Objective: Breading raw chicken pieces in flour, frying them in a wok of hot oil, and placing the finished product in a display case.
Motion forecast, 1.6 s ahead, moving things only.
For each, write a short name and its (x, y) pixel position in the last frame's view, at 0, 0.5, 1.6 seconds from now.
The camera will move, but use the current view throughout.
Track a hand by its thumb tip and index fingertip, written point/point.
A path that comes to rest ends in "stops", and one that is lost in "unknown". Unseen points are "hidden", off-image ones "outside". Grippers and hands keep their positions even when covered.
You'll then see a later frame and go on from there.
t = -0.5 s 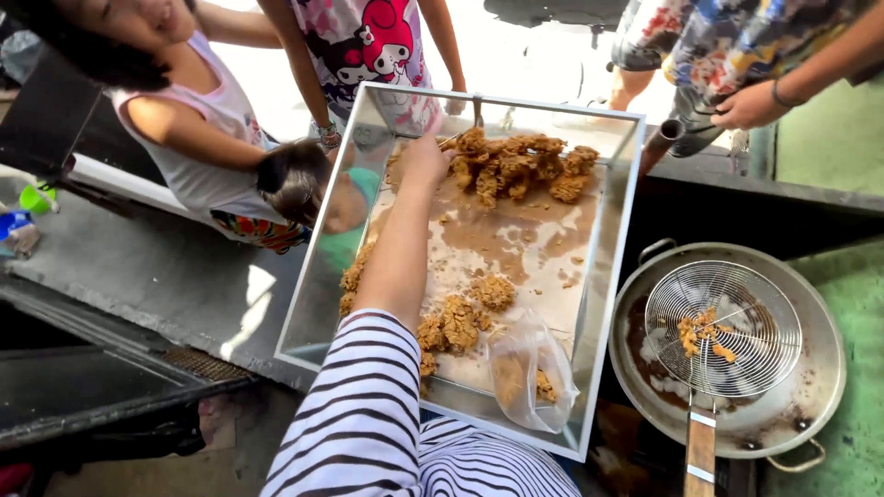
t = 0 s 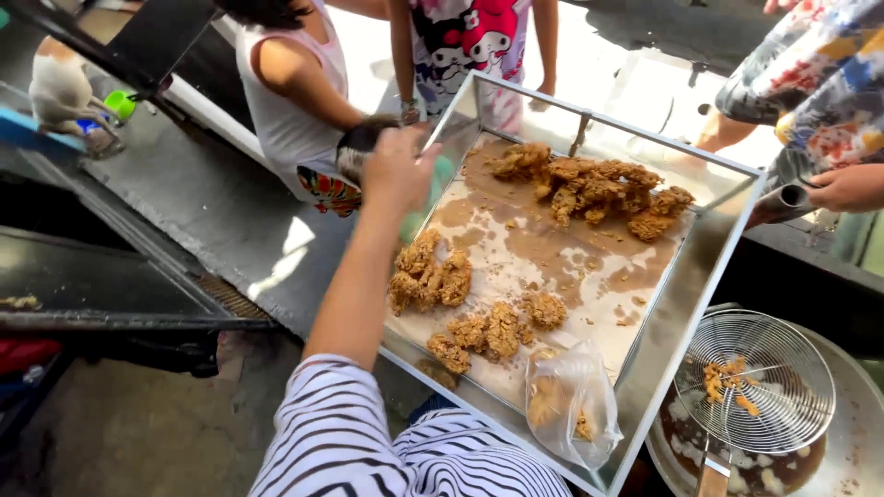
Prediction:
wire skimmer with wooden handle: (743, 398) (771, 411) (672, 426)
left hand: (435, 151)/(420, 141) (424, 202)/(409, 185) (497, 227)/(488, 224)

